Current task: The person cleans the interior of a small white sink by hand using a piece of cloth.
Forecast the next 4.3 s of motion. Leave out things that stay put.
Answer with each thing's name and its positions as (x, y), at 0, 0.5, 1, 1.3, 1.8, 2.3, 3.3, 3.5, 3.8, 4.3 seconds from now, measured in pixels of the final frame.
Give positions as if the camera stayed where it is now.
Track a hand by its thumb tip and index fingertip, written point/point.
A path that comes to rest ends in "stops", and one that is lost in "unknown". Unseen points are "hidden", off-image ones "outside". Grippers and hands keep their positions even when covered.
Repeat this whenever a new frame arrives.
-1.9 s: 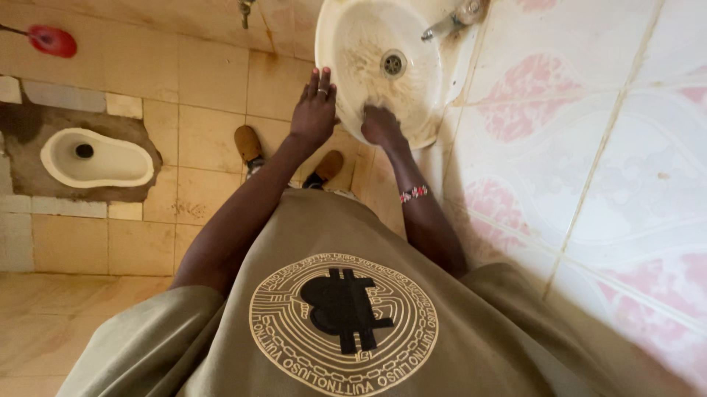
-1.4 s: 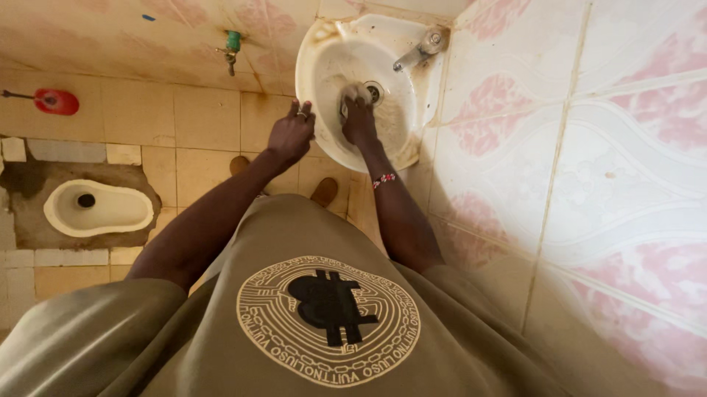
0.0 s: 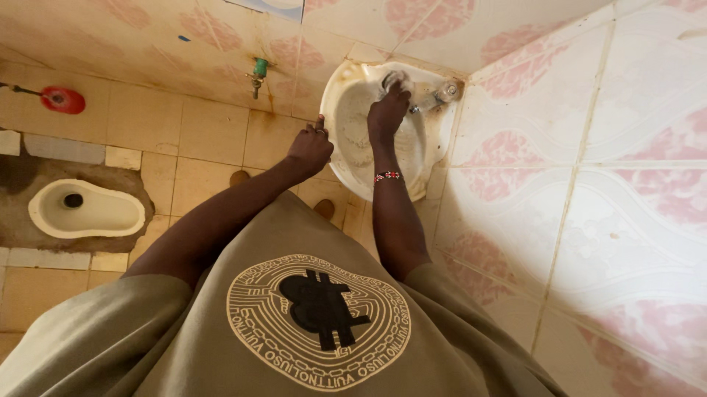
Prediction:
crumpled grey-white cleaning cloth: (395, 82) (396, 84) (395, 80) (396, 79) (391, 77) (392, 73) (402, 76) (397, 76) (410, 76) (417, 83)
left hand: (326, 161)/(321, 137) (322, 152)/(319, 143) (321, 150)/(320, 134) (321, 154)/(318, 138) (327, 156)/(322, 127) (323, 151)/(322, 139) stops
right hand: (384, 104)/(396, 80) (386, 102)/(399, 82) (384, 97)/(395, 81) (382, 95)/(400, 78) (379, 93)/(395, 75) (388, 79)/(399, 74) (391, 80)/(400, 76) (383, 76)/(403, 76) (395, 93)/(414, 74) (398, 95)/(415, 82)

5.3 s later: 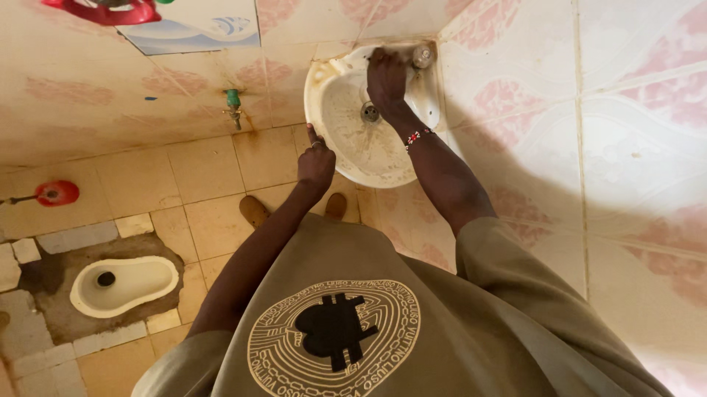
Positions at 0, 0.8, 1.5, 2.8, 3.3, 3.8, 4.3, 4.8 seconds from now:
crumpled grey-white cleaning cloth: (389, 55) (395, 117) (418, 80) (423, 90) (423, 104) (417, 101) (401, 94) (382, 75)
right hand: (378, 75)/(383, 62) (379, 123)/(381, 122) (404, 101)/(406, 76) (410, 96)/(417, 90) (412, 114)/(422, 100) (406, 120)/(408, 100) (399, 111)/(395, 87) (371, 101)/(380, 71)

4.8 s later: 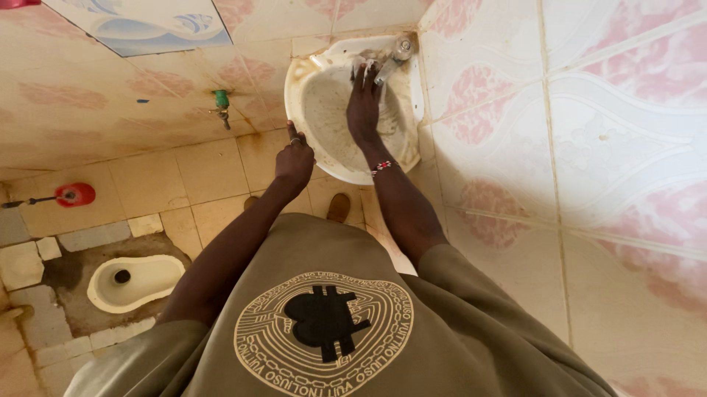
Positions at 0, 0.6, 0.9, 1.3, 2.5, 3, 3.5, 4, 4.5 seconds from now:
crumpled grey-white cleaning cloth: (367, 68) (374, 60) (368, 60) (362, 61) (355, 79) (342, 62) (311, 78) (301, 102) (304, 72)
right hand: (358, 95)/(364, 65) (356, 79)/(371, 50) (353, 90)/(367, 54) (358, 91)/(370, 58) (360, 101)/(358, 72) (352, 87)/(355, 55) (324, 98)/(312, 67) (299, 110)/(296, 93) (304, 86)/(301, 73)

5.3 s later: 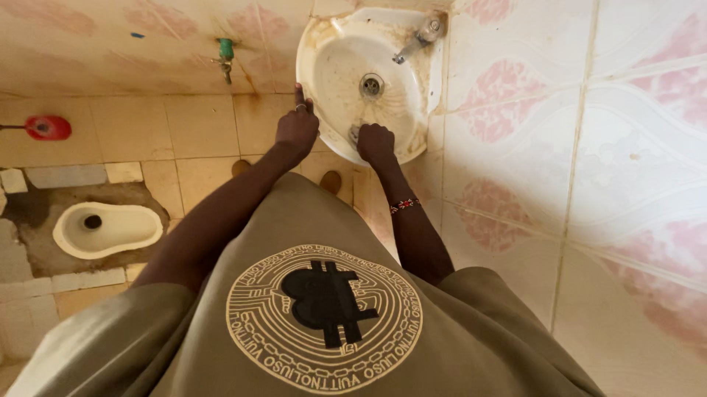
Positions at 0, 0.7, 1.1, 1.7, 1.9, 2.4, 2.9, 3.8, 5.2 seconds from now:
crumpled grey-white cleaning cloth: (358, 133) (358, 129) (330, 99) (392, 119) (335, 108) (338, 117) (341, 123) (367, 146) (324, 117)
right hand: (353, 138)/(350, 132) (353, 138)/(352, 134) (332, 117)/(330, 103) (367, 130)/(369, 130) (339, 117)/(341, 115) (341, 122)/(339, 118) (341, 126)/(341, 129) (371, 149)/(366, 148) (344, 128)/(332, 120)

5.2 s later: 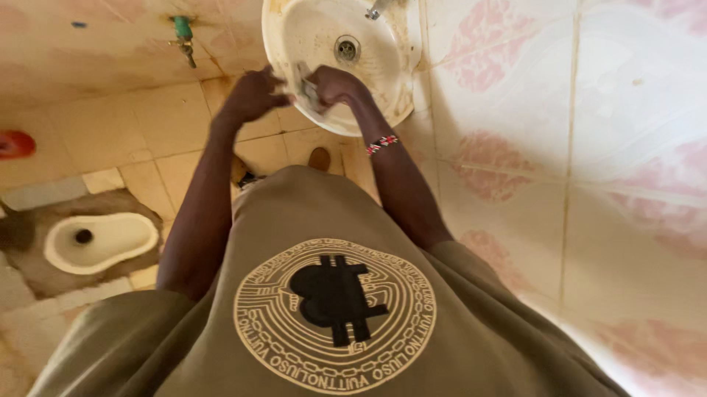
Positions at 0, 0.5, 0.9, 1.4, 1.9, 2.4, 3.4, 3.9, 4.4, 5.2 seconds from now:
crumpled grey-white cleaning cloth: (306, 88) (295, 61) (336, 116) (326, 88) (364, 102) (392, 100) (396, 110) (390, 118) (395, 106) (343, 112)
left hand: (281, 91)/(272, 60) (224, 69)/(244, 84) (181, 91)/(230, 91) (277, 93)/(272, 101) (289, 96)/(281, 107) (291, 102)/(280, 117) (295, 118)/(253, 79) (299, 118)/(271, 73) (299, 119)/(280, 80) (269, 96)/(261, 83)
right hand: (328, 99)/(315, 90) (294, 72)/(306, 61) (336, 114)/(342, 106) (322, 97)/(327, 94) (357, 122)/(363, 112) (382, 116)/(390, 112) (378, 132)/(386, 130) (379, 129)/(384, 127) (383, 119)/(385, 122) (331, 119)/(336, 121)

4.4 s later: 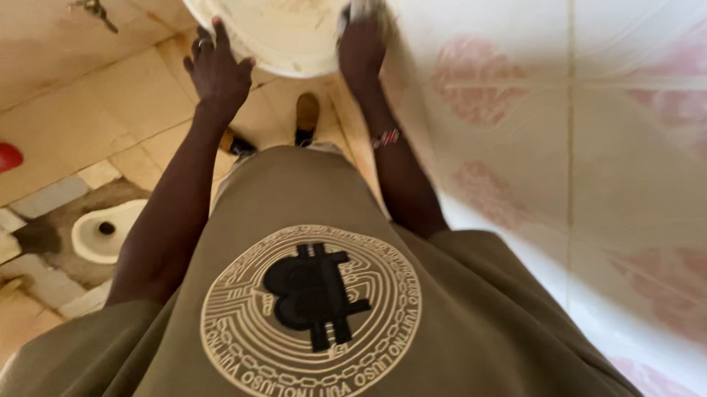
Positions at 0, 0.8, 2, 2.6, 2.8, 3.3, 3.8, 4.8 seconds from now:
crumpled grey-white cleaning cloth: (365, 15) (306, 42) outside outside outside outside outside outside
left hand: (251, 65)/(212, 20) (200, 45)/(187, 31) (239, 55)/(182, 18) (244, 58)/(187, 15) (245, 58)/(190, 16) (245, 57)/(189, 15) (245, 59)/(190, 16) (242, 55)/(191, 25)
right hand: (354, 37)/(358, 40) (295, 54)/(302, 56) outside outside (209, 8)/outside outside outside outside

